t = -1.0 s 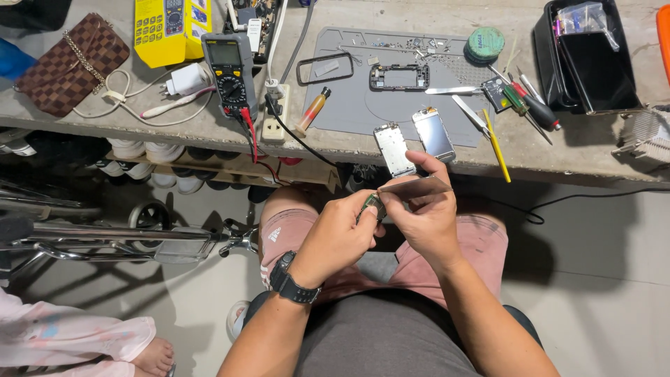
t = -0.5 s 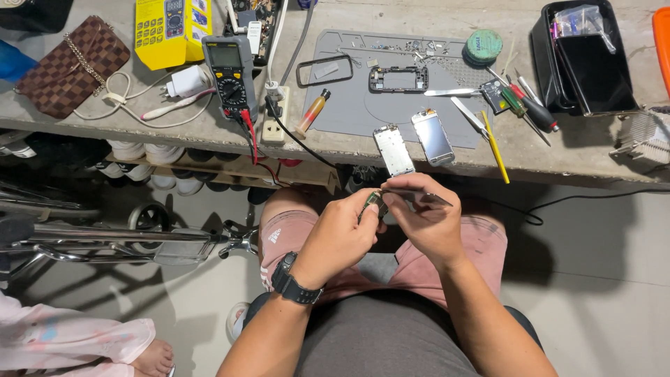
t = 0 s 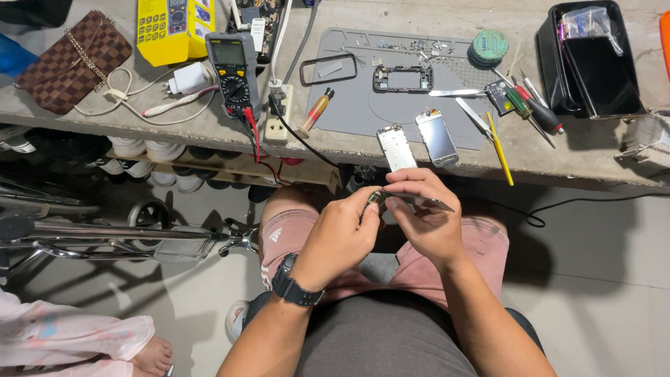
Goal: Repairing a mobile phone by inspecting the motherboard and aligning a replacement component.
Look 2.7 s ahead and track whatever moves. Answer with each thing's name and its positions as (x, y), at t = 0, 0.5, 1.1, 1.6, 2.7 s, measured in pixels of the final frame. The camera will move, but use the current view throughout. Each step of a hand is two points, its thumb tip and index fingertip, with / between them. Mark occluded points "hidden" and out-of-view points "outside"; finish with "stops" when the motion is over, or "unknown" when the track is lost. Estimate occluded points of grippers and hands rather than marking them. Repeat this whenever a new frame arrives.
thin grey phone panel: (419, 201) (419, 198) (419, 198) (419, 195) (420, 188)
left hand: (373, 206)/(389, 190) (374, 208)/(387, 197) (373, 209)/(386, 203) (373, 207)/(387, 207) (373, 211)/(370, 225)

